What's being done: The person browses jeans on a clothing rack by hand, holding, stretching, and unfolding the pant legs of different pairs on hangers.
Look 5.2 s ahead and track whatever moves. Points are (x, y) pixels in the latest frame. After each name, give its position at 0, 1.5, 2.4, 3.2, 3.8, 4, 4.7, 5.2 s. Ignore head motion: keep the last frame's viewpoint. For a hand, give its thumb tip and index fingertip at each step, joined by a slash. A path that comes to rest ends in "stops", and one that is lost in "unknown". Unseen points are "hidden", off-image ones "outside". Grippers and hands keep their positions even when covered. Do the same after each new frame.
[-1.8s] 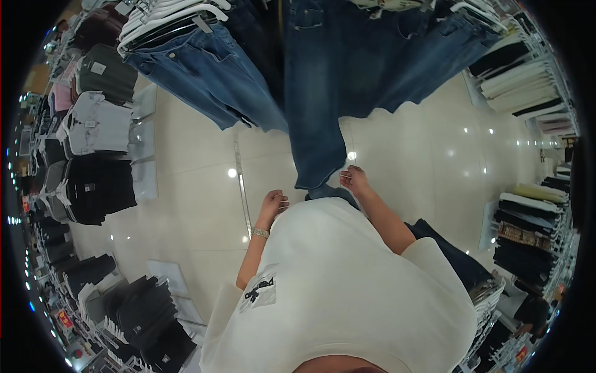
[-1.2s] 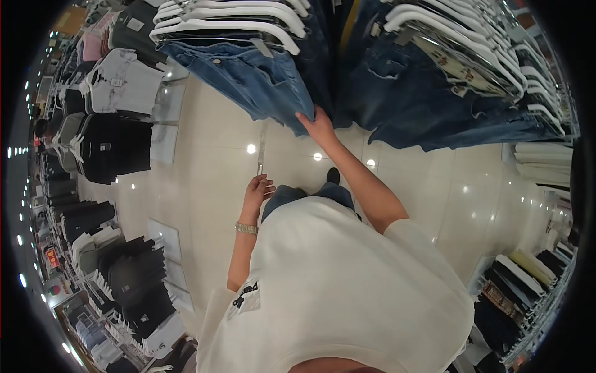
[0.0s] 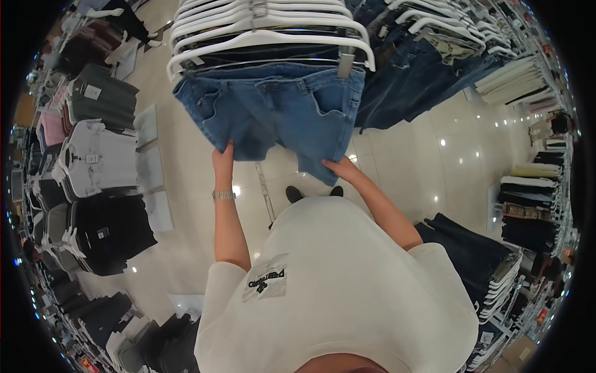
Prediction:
light blue jeans: (273, 117) (272, 132) (307, 133) (299, 142) (311, 179) (308, 176) (326, 161) (328, 166)
left hand: (230, 139)/(228, 140) (269, 204)/(271, 203) (343, 212)/(350, 212) (328, 232)/(336, 222) unknown
right hand: (323, 159)/(322, 155) (355, 186)/(354, 184) (361, 226)/(353, 224) (372, 255)/(370, 249) (352, 287)/(340, 278) (346, 286)/(333, 276) (382, 215)/(376, 211) (387, 208)/(382, 205)

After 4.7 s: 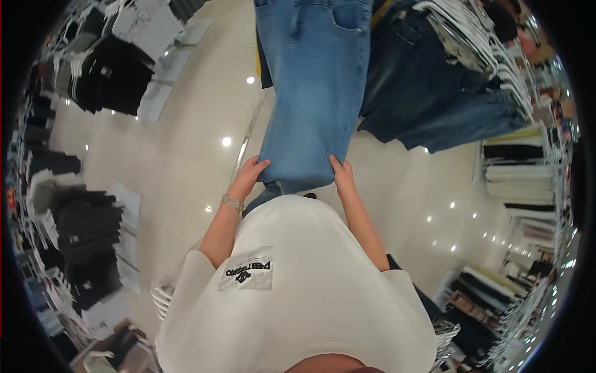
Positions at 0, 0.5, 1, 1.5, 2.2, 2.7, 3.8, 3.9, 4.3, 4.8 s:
left hand: (268, 160)/(272, 159) (277, 173)/(279, 176) (272, 191)/(269, 189) (258, 152)/(264, 155) (258, 133)/(269, 130) (263, 129)/(276, 125) (255, 135)/(267, 137) (256, 138)/(269, 139) (263, 154)/(271, 153) (267, 148)/(271, 150)
right hand: (332, 156)/(328, 155) (340, 160)/(338, 161) (315, 178)/(315, 181) (333, 156)/(328, 157) (318, 156)/(313, 155) (319, 155)/(320, 146) (330, 142)/(322, 138) (320, 146)/(317, 143) (327, 147)/(320, 146) (329, 148)/(323, 147)

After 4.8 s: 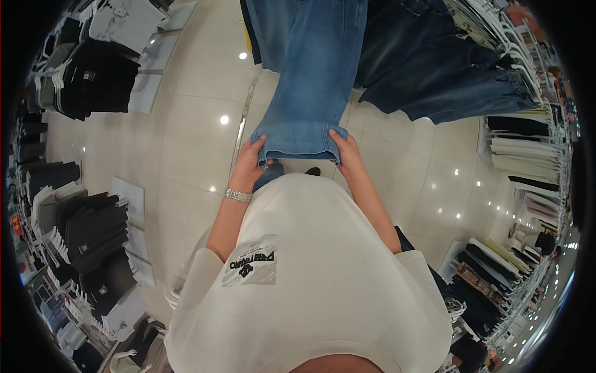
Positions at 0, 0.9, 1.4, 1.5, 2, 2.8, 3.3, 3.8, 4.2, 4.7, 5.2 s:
light blue jeans: (307, 47) (302, 21) (302, 8) (306, 10) (305, 20) (290, 17) (262, 27) (247, 44) (251, 41) (255, 38) (267, 45)
left hand: (265, 136)/(269, 137) (241, 93)/(241, 88) outside outside (257, 28)/(255, 30) (242, 76)/(246, 81) (210, 105)/(223, 103) (177, 120)/(192, 113) (177, 94)/(187, 94) (197, 114)/(203, 115) (211, 143)/(211, 143)
right hand: (332, 131)/(325, 130) (332, 135)/(327, 134) (307, 96)/(304, 97) (308, 98)/(304, 98) (310, 96)/(306, 96) (263, 93)/(264, 93) (263, 95)/(263, 95) (231, 94)/(217, 93) (249, 105)/(245, 109) (240, 120)/(246, 121) (239, 157)/(248, 157)

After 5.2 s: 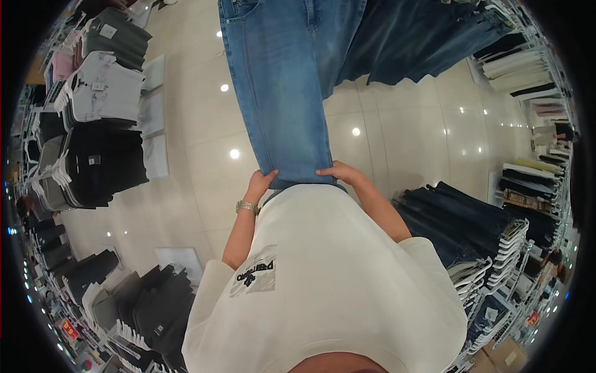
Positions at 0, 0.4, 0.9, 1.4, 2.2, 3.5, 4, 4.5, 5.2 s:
light blue jeans: (293, 61) (293, 64) (291, 66) (291, 69) (288, 69) (281, 70) (285, 63) (279, 65) (275, 68)
left hand: (278, 172)/(275, 172) (281, 176)/(281, 179) (295, 196)/(290, 200) (277, 172)/(284, 172) (280, 181)/(287, 179) (256, 165)/(256, 157) (266, 165)/(252, 149) (301, 160)/(300, 139) (291, 160)/(289, 151)
right hand: (316, 173)/(317, 171) (330, 168)/(330, 170) (329, 180)/(327, 179) (333, 153)/(328, 157) (327, 160)/(321, 161) (326, 146)/(323, 139) (328, 141)/(321, 136) (310, 140)/(306, 135) (293, 149)/(295, 135)

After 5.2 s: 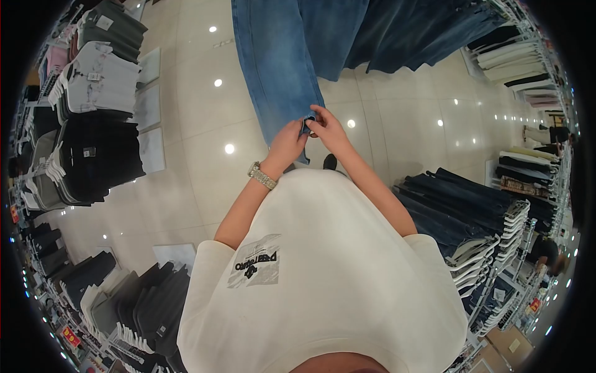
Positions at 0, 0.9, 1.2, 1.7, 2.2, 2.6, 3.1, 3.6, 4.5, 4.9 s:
light blue jeans: (291, 42) (290, 42) (289, 43) (291, 40) (289, 43) (289, 41) (287, 41) (290, 31) (298, 18) outside
left hand: (307, 133)/(304, 124) (293, 120)/(296, 126) (299, 126)/(299, 130) (271, 135)/(273, 130) (253, 130)/(261, 129) (236, 114)/(245, 108) (223, 105)/(236, 109) (248, 118)/(259, 114) (262, 128)/(256, 123) (250, 60)/(241, 56)
right hand: (309, 122)/(310, 109) (309, 124)/(310, 130) (307, 116)/(312, 125) (320, 99)/(321, 110) (331, 97)/(326, 103) (326, 92)/(313, 92) (331, 90)/(319, 91) (325, 100)/(317, 102) (331, 105)/(330, 102) outside

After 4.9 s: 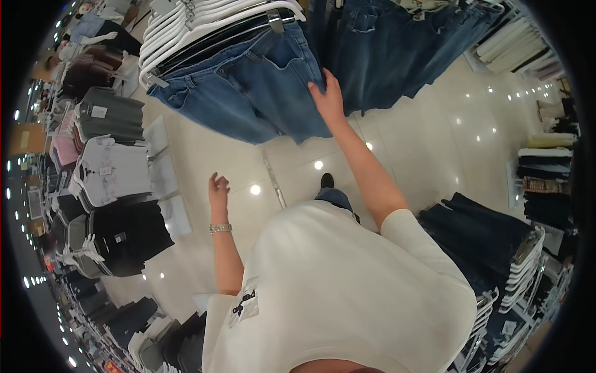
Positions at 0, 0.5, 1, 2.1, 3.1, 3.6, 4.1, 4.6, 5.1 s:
light blue jeans: (247, 95) (233, 100) (261, 99) (256, 92) (265, 89) (267, 99) (265, 113) (262, 130) (241, 141)
dark navy jeans: hidden hidden hidden (199, 112) (227, 114) (239, 133) (231, 158) (228, 157) (210, 184)
left hand: (224, 180)/(217, 173) (188, 132)/(177, 125) (208, 115)/(204, 113) (227, 146)/(229, 136) (210, 132)/(213, 137) (258, 171)/(257, 171) (247, 198)/(247, 197) (236, 202)/(239, 207) (228, 229)/(237, 223)
right hand: (312, 83)/(324, 71) (279, 118)/(283, 114) (319, 89)/(324, 88) (260, 145)/(266, 140) (277, 128)/(281, 122) (279, 139)/(281, 135) (278, 156)/(276, 149) (293, 160)/(294, 154) (257, 200)/(259, 197)

